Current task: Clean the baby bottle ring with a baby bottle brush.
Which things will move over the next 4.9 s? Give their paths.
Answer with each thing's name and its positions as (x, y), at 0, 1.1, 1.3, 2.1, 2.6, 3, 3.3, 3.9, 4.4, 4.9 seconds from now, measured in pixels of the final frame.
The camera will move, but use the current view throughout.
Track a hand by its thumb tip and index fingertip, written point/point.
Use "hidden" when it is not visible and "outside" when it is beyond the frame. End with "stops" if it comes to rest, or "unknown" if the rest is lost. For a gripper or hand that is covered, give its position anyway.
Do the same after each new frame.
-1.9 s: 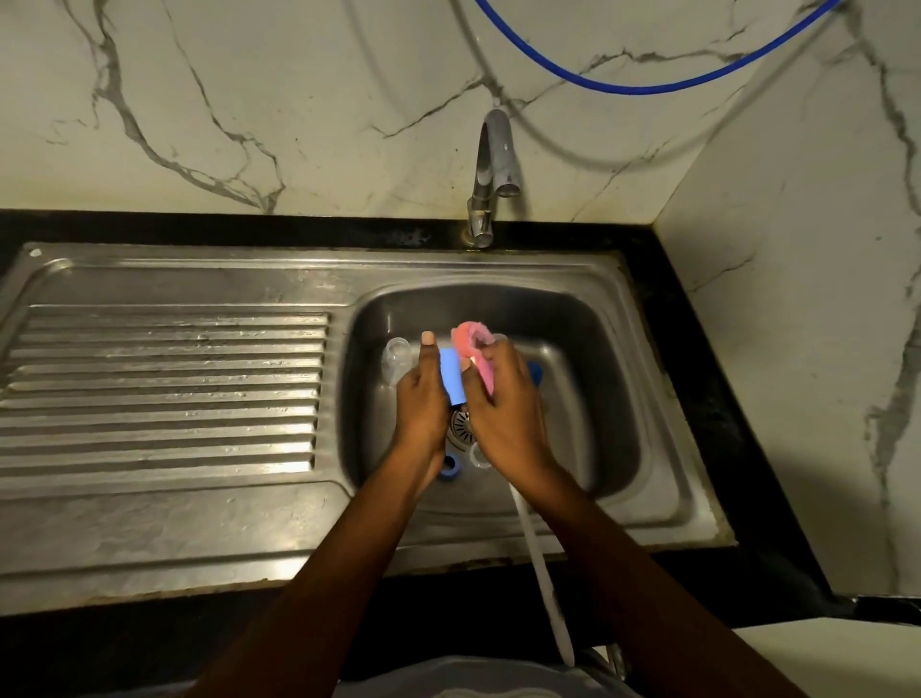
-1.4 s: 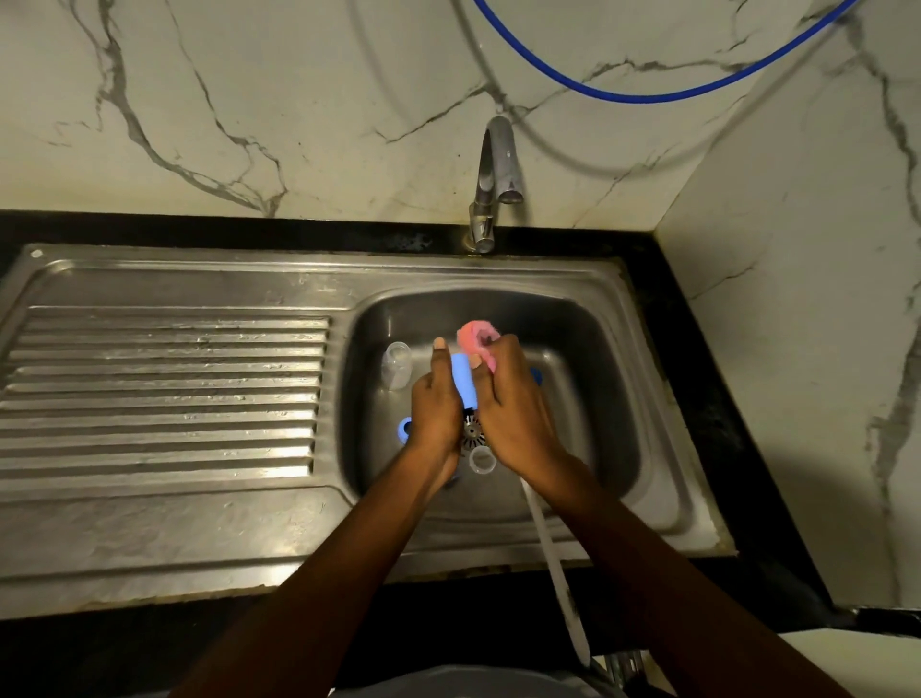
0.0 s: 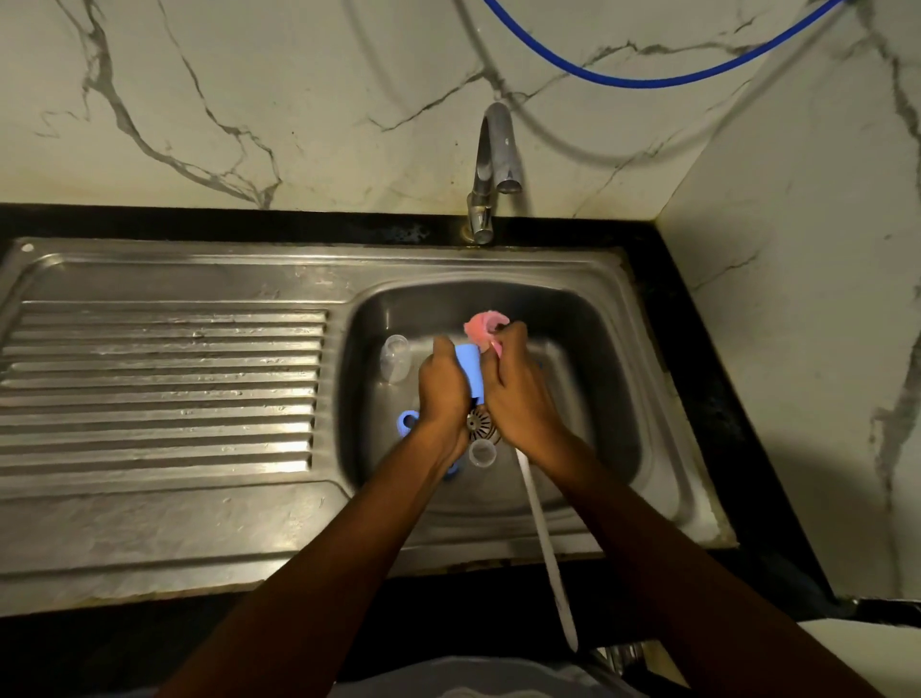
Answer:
bottle brush with pink sponge and white handle: (527, 475) (529, 461) (525, 478) (533, 454) (534, 454) (522, 457) (539, 455) (534, 479) (519, 467) (534, 456)
light blue bottle cap: (469, 370) (467, 368) (453, 366) (470, 351) (470, 357) (468, 350) (472, 360) (462, 361) (454, 362) (472, 364)
left hand: (442, 343)/(477, 359) (452, 335)/(478, 348) (442, 335)/(464, 351) (453, 324)/(479, 339) (454, 330)/(472, 344) (462, 315)/(490, 333) (456, 331)/(483, 346) (464, 322)/(497, 339) (436, 328)/(474, 344) (454, 315)/(503, 333)
right hand: (481, 349)/(490, 336) (478, 330)/(486, 330) (466, 359)/(478, 344) (484, 328)/(496, 319) (483, 334)/(494, 321) (476, 335)/(491, 320) (481, 335)/(492, 322) (467, 350)/(477, 335) (468, 343)/(477, 337) (473, 326)/(488, 319)

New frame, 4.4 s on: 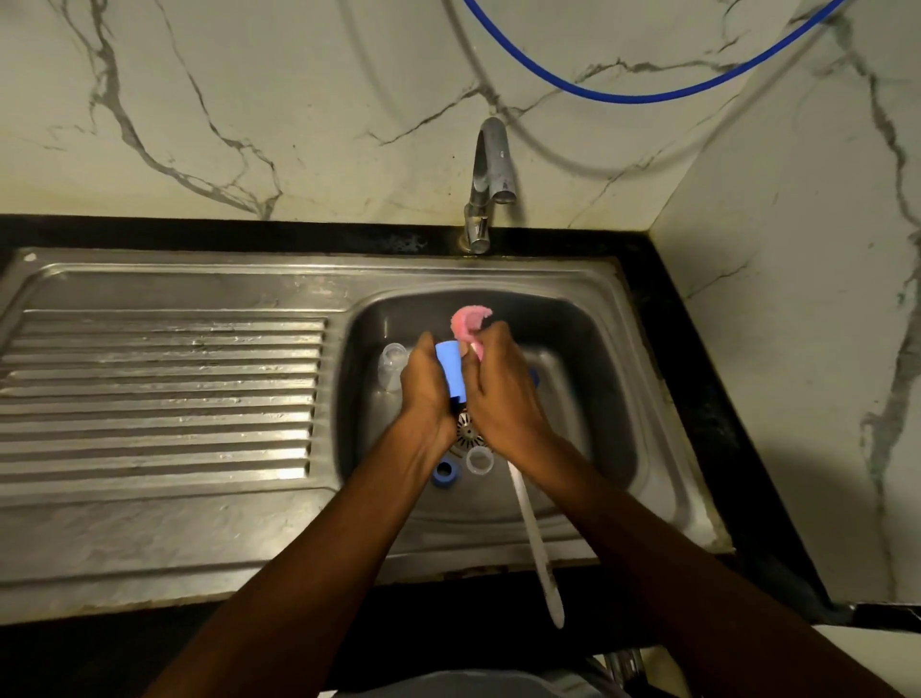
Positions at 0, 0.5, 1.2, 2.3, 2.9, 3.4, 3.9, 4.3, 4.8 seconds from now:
bottle brush with pink sponge and white handle: (515, 472) (530, 461) (540, 497) (531, 472) (558, 468) (553, 481) (545, 479) (537, 471) (545, 479)
light blue bottle cap: (450, 368) (469, 370) (459, 370) (466, 368) (454, 382) (462, 392) (464, 382) (470, 372) (463, 387)
left hand: (433, 335)/(470, 351) (450, 322)/(499, 340) (457, 334)/(485, 348) (440, 309)/(482, 338) (431, 320)/(464, 362) (439, 366)/(458, 376) (437, 353)/(457, 365) (441, 340)/(452, 352) (439, 355)/(455, 365)
right hand: (464, 349)/(473, 344) (469, 333)/(484, 326) (471, 364)/(475, 349) (484, 345)/(493, 339) (537, 322)/(528, 335) (472, 365)/(473, 357) (482, 361)/(483, 355) (494, 351)/(497, 330) (471, 361)/(474, 352)

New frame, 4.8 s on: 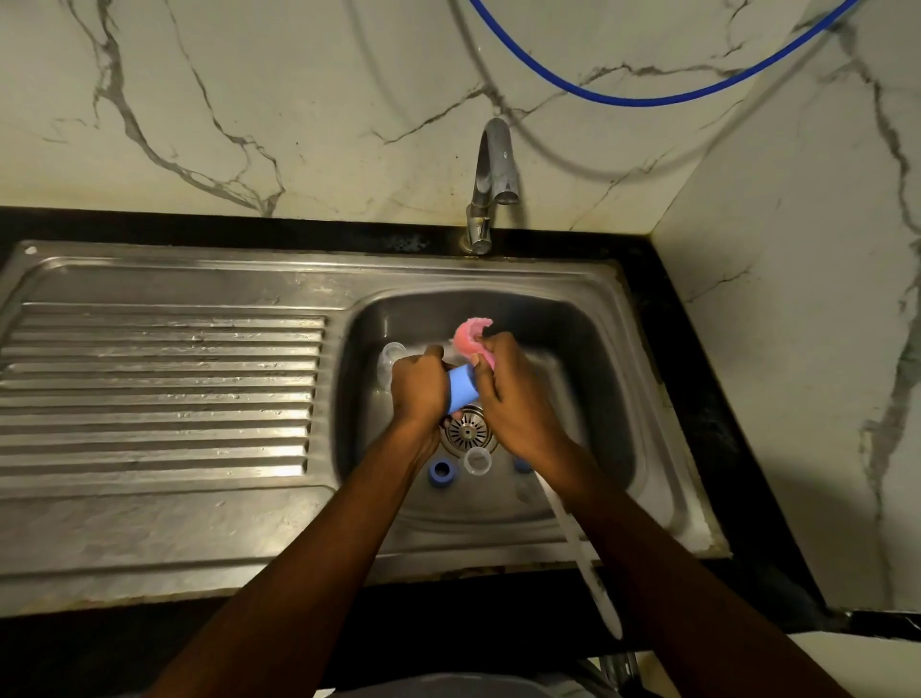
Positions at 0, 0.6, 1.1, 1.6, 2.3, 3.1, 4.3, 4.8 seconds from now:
bottle brush with pink sponge and white handle: (543, 481) (524, 479) (535, 485) (539, 470) (559, 463) (585, 473) (518, 394) (561, 467)
light blue bottle cap: (462, 387) (448, 381) (442, 390) (447, 362) (450, 370) (441, 370) stops
light blue bottle cap: (522, 465) (522, 465) (522, 465) (522, 465) (522, 465) (522, 465) (469, 387) (437, 403)
left hand: (439, 355)/(454, 365) (429, 352)/(447, 360) (420, 359)/(443, 372) (458, 330)/(457, 343) (456, 380)/(444, 363) (510, 394)/(505, 388) (456, 366)/(478, 388) (417, 380)/(434, 396)
right hand: (471, 361)/(474, 352) (464, 350)/(466, 342) (456, 369)/(454, 359) (506, 345)/(502, 350) (531, 366)/(516, 371) (556, 370)/(537, 383) (500, 386)/(503, 387) (467, 430)/(448, 402)

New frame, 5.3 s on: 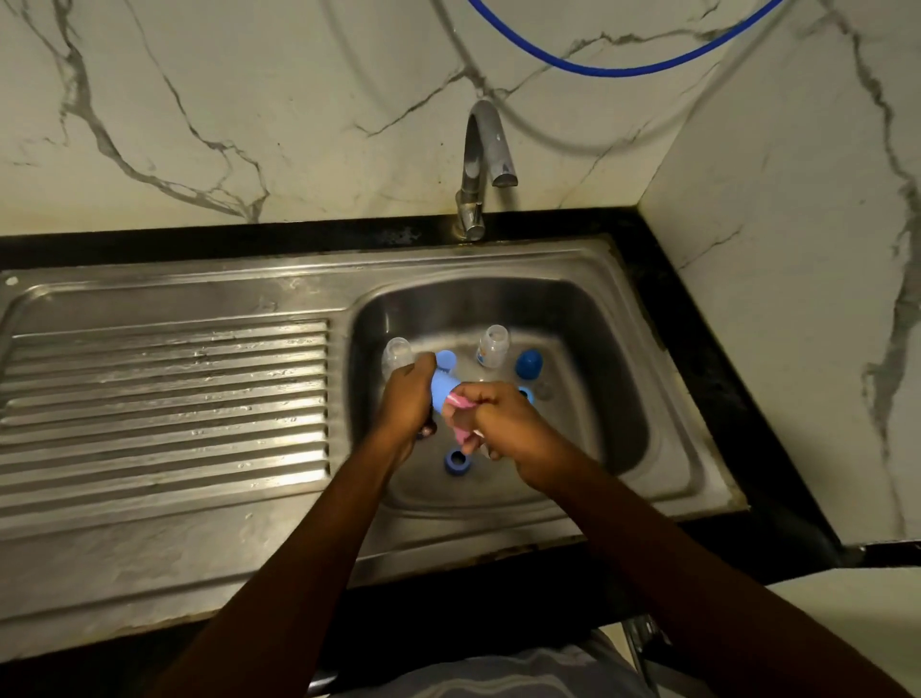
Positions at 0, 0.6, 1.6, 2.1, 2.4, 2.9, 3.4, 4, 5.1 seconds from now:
bottle brush with pink sponge and white handle: (463, 425) (492, 406) (571, 437) (547, 475) (585, 437) (535, 436) (547, 456) (585, 447) (590, 451)
light blue bottle cap: (445, 390) (446, 392) (484, 379) (466, 378) (460, 383) (463, 376) (465, 372) (460, 375) (464, 389)
left hand: (430, 354)/(448, 375) (436, 360)/(449, 377) (473, 372)/(475, 348) (461, 355)/(468, 353) (455, 355)/(457, 353) (462, 342)/(476, 357) (454, 349)/(468, 353) (451, 346)/(463, 355) (445, 368)/(458, 381)
right hand: (449, 407)/(444, 410) (478, 419)/(497, 387) (509, 391)/(507, 396) (489, 394)/(484, 402) (491, 406)/(481, 384) (479, 387)/(481, 393) (491, 385)/(483, 394) (477, 395)/(480, 400) (485, 417)/(481, 413)

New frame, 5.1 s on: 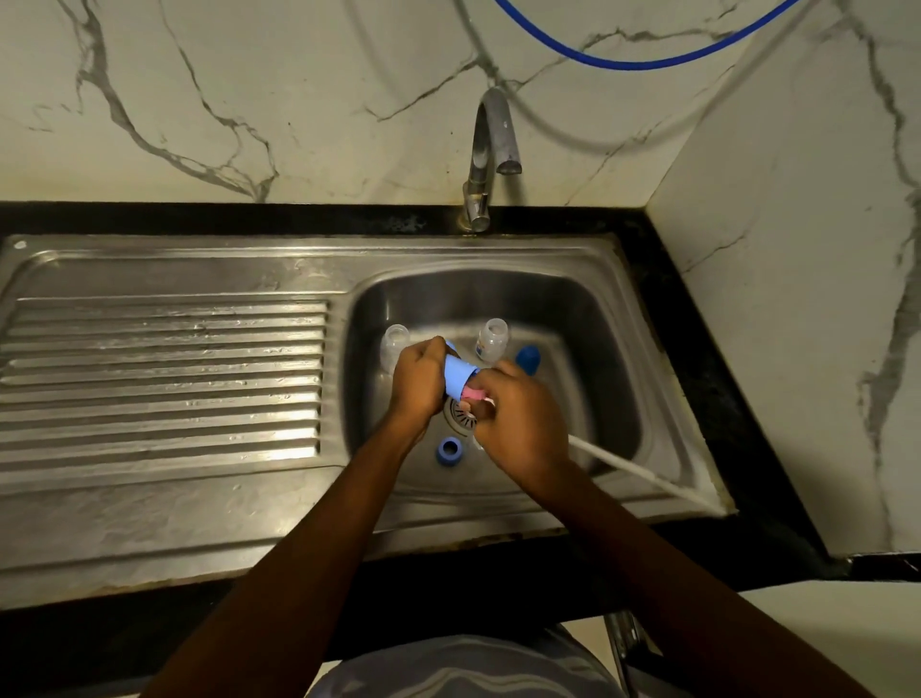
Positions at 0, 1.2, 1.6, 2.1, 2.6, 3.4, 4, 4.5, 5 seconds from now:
bottle brush with pink sponge and white handle: (578, 443) (517, 453) (505, 456) (530, 451) (541, 494) (566, 457) (536, 499) (533, 493) (528, 487)
light blue bottle cap: (458, 376) (453, 380) (456, 385) (461, 370) (455, 371) (453, 370) (453, 365) (448, 359) (435, 368)
left hand: (440, 354)/(452, 367) (438, 354)/(457, 367) (445, 345)/(463, 359) (443, 337)/(461, 351) (439, 340)/(459, 362) (446, 319)/(465, 348) (448, 330)/(461, 351) (439, 327)/(464, 353) (413, 337)/(447, 353)
right hand: (476, 405)/(473, 401) (471, 387)/(465, 395) (468, 398)/(465, 403) (478, 388)/(470, 396) (477, 387)/(468, 397) (468, 407)/(462, 397) (476, 393)/(466, 399) (468, 374)/(460, 385) (452, 386)/(444, 399)

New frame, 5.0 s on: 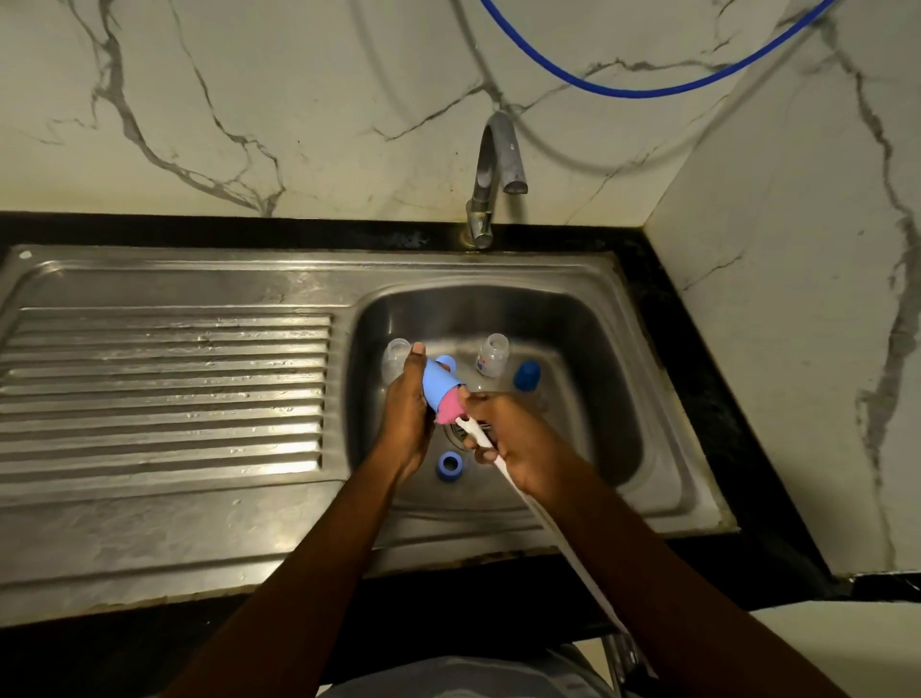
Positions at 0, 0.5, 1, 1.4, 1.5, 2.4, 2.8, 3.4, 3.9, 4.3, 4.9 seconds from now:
bottle brush with pink sponge and white handle: (532, 504) (516, 511) (566, 436) (557, 435) (457, 384) (564, 442) (529, 469) (562, 492) (520, 473) (524, 453) (537, 452)
light blue bottle cap: (439, 383) (438, 375) (450, 370) (441, 355) (444, 362) (447, 367) (414, 343) (454, 363) (438, 348) (449, 356) (456, 352)
left hand: (418, 351)/(451, 368) (425, 338)/(443, 360) (443, 332)/(454, 354) (426, 321)/(445, 331) (426, 331)/(444, 342) (442, 318)/(456, 341) (389, 301)/(417, 318) (425, 316)/(475, 331) (439, 335)/(461, 345) (434, 333)/(464, 342) (436, 312)/(475, 331)
right hand: (457, 400)/(448, 413) (460, 397)/(451, 408) (468, 390)/(467, 380) (459, 377)/(460, 369) (457, 376)/(457, 382) (467, 399)/(463, 380) (478, 389)/(467, 401) (470, 338)/(475, 311) (448, 350)/(453, 341) (458, 349)/(464, 327) (471, 349)/(504, 290)

